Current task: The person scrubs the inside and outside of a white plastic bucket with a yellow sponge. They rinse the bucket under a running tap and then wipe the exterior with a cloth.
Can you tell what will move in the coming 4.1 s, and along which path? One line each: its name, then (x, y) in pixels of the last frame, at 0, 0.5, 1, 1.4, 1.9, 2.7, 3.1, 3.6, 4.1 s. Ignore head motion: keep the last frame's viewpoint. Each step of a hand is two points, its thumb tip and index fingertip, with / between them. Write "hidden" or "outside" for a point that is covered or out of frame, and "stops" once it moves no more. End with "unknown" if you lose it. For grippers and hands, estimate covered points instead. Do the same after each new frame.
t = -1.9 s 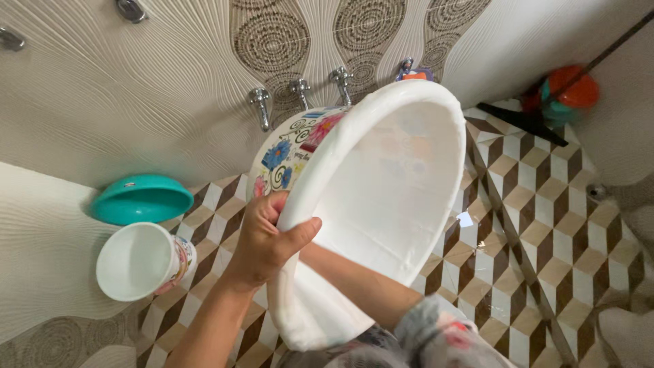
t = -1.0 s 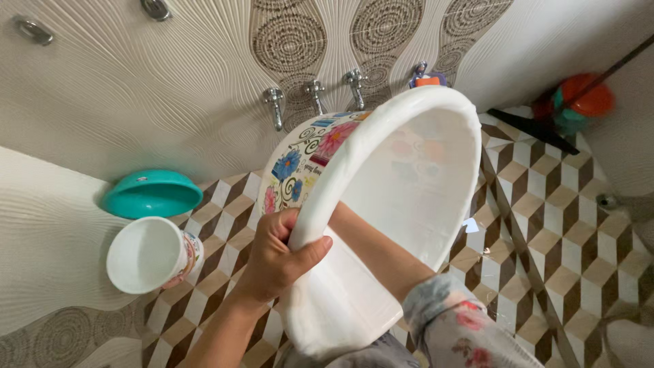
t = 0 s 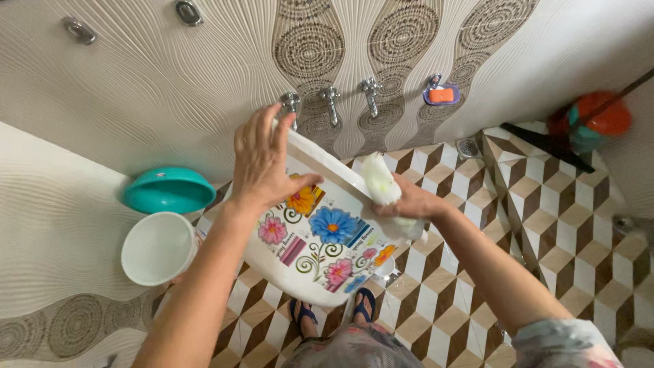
large white plastic tub with flower print: (319, 220) (339, 229) (345, 212) (350, 192) (336, 184) (326, 179) (300, 181) (290, 175) (314, 185)
soapy pale yellow scrubbing cloth: (382, 186) (362, 145) (382, 118) (327, 193) (324, 158) (300, 219) (314, 154) (328, 103) (299, 126)
left hand: (320, 165)/(298, 150) (304, 173)/(295, 172) (305, 163)/(289, 171) (289, 148)/(291, 177) (272, 160)/(277, 185) (268, 148)/(274, 170) (303, 178)/(294, 173) (328, 240)/(304, 183) (300, 213)/(283, 169)
right hand: (378, 211)/(370, 182) (347, 172)/(341, 141) (390, 119)/(391, 99) (318, 226)/(301, 187) (316, 192)/(319, 149) (289, 246)/(281, 220) (302, 178)/(308, 147) (317, 113)/(328, 87) (282, 127)/(284, 112)

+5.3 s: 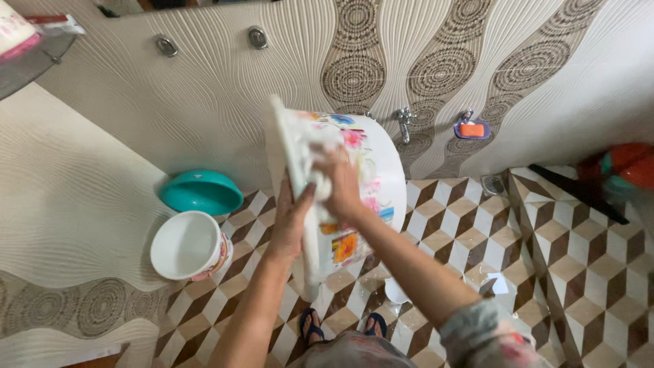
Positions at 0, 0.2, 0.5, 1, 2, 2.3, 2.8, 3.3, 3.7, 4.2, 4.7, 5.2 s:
large white plastic tub with flower print: (335, 191) (335, 195) (318, 179) (317, 177) (333, 180) (318, 186) (344, 198) (320, 180) (315, 184) (321, 185) (335, 188) (322, 191)
soapy pale yellow scrubbing cloth: (327, 169) (316, 165) (306, 214) (315, 203) (350, 107) (313, 227) (321, 157) (351, 102) (305, 217) (305, 208) (341, 121) (343, 119)
left hand: (306, 186)/(295, 162) (292, 186)/(286, 160) (269, 175)/(269, 158) (304, 196)/(300, 164) (329, 238)/(323, 185) (251, 182)/(266, 164) (308, 200)/(301, 169) (342, 234)/(329, 187) (270, 185)/(278, 167) (272, 192)/(276, 170) (322, 230)/(315, 184) (341, 240)/(328, 193)
right hand: (320, 192)/(316, 168) (308, 180)/(304, 150) (309, 245)/(305, 229) (302, 222)/(304, 213) (337, 111)/(343, 86) (311, 272)/(298, 255) (310, 166)/(315, 136) (353, 106)/(352, 82) (302, 242)/(296, 226) (298, 236)/(286, 216) (331, 116)/(338, 86) (337, 103)/(341, 90)

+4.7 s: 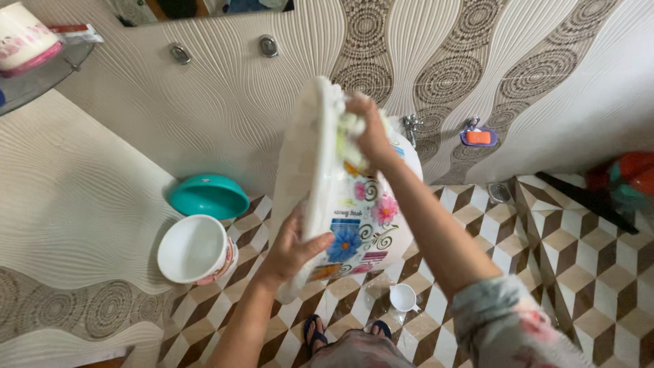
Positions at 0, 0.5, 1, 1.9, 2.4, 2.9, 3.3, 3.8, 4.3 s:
large white plastic tub with flower print: (342, 194) (330, 197) (332, 185) (342, 197) (326, 215) (321, 224) (322, 213) (325, 213) (307, 165)
soapy pale yellow scrubbing cloth: (349, 128) (351, 126) (318, 196) (358, 132) (383, 146) (371, 217) (315, 190) (335, 167) (345, 101)
left hand: (329, 235)/(323, 189) (347, 246)/(335, 198) (297, 202)/(293, 174) (315, 239)/(314, 194) (288, 238)/(282, 193) (291, 234)/(284, 191) (292, 227)/(287, 187) (301, 242)/(302, 203) (342, 268)/(328, 211)
right hand: (340, 123)/(347, 94) (345, 110)/(349, 98) (320, 219)/(303, 192) (342, 141)/(347, 108) (372, 159)/(379, 137) (355, 247)/(356, 213) (296, 221)/(298, 181) (326, 171)/(325, 156) (330, 94)/(340, 71)

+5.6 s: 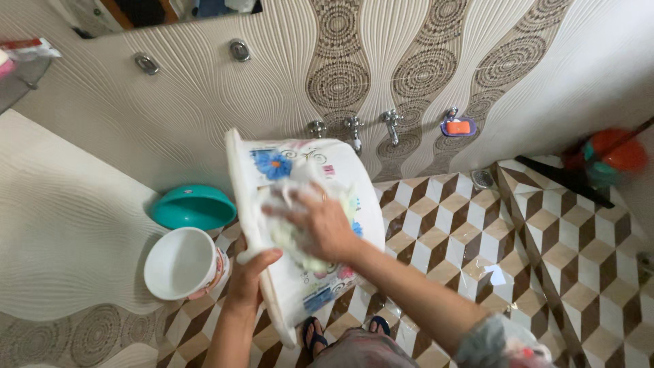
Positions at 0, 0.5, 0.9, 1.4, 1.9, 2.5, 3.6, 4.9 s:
large white plastic tub with flower print: (305, 225) (299, 224) (311, 221) (301, 211) (272, 196) (310, 214) (303, 218) (402, 236)
soapy pale yellow scrubbing cloth: (307, 215) (299, 190) (346, 162) (329, 156) (337, 179) (354, 174) (361, 175) (423, 203)
left hand: (276, 256)/(273, 213) (271, 255)/(269, 213) (296, 271)/(297, 223) (315, 262)/(304, 217) (255, 241)/(246, 208) (289, 268)/(289, 228) (316, 272)/(314, 236) (372, 258)/(382, 224)
right hand: (289, 235)/(271, 211) (295, 206)/(274, 178) (340, 155)/(333, 136) (313, 149)/(313, 129) (326, 202)/(306, 175) (340, 176)/(332, 150) (351, 165)/(356, 146) (401, 212)/(394, 172)

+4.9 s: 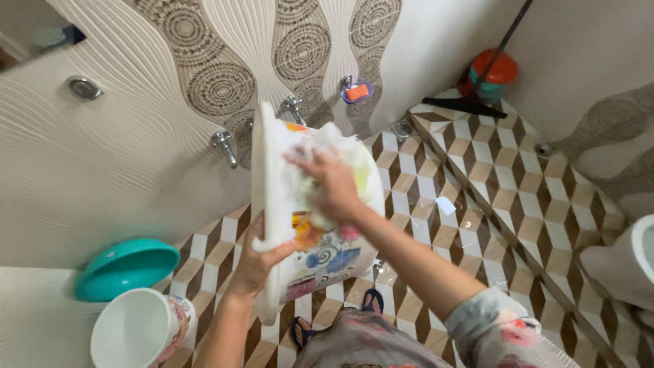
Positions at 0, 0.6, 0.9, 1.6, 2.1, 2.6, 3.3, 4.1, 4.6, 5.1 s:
large white plastic tub with flower print: (315, 213) (326, 218) (347, 219) (313, 189) (300, 210) (321, 192) (306, 177) (302, 194) (307, 188) (362, 190)
soapy pale yellow scrubbing cloth: (329, 176) (350, 215) (416, 155) (397, 186) (381, 210) (404, 213) (388, 204) (391, 205) (395, 207) (383, 204)
left hand: (294, 245)/(295, 210) (286, 242)/(289, 202) (287, 264)/(293, 207) (284, 236)/(284, 194) (331, 256)/(333, 212) (334, 296)/(338, 254) (350, 255)/(347, 229) (357, 270)/(360, 248) (350, 293)/(350, 271) (310, 261)/(311, 220)
right hand: (314, 192)/(291, 158) (332, 251)/(313, 215) (391, 172)/(392, 145) (409, 179)/(405, 171) (387, 186)/(383, 176) (396, 190)/(381, 189) (400, 187)/(384, 185) (400, 180)/(382, 183) (395, 187)/(383, 192) (398, 189)/(389, 187)

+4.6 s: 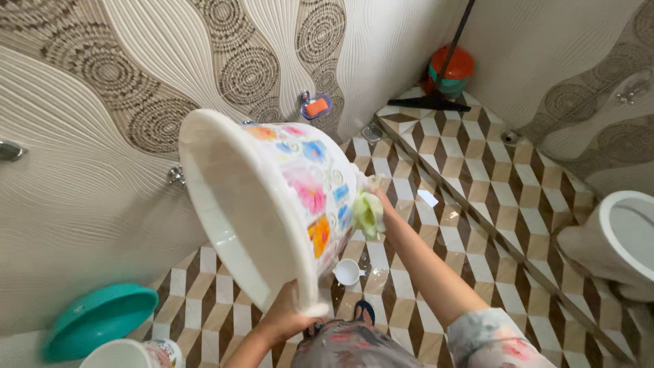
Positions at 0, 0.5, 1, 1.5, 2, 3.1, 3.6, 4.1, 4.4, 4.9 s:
large white plastic tub with flower print: (268, 210) (312, 207) (237, 244) (258, 233) (304, 237) (319, 177) (286, 221) (279, 232) (272, 244) (298, 218)
soapy pale yellow scrubbing cloth: (368, 210) (353, 209) (331, 209) (256, 230) (336, 181) (332, 180) (288, 183) (333, 128) (321, 135) (314, 144)
left hand: (326, 308)/(324, 286) (268, 288)/(266, 246) (240, 185)/(236, 175) (226, 223)/(240, 237) (236, 257)/(237, 228) (255, 239)/(255, 213) (277, 225)/(274, 214) (254, 245)/(256, 235) (258, 256)/(256, 247) (261, 227)/(241, 217)
right hand: (364, 190)/(355, 197) (366, 192)/(358, 191) (315, 219)/(313, 193) (247, 207)/(237, 213) (327, 181)/(319, 174) (327, 187)/(332, 160) (269, 207)/(285, 168) (310, 156)/(301, 132) (305, 167)/(296, 147) (300, 175)/(283, 157)

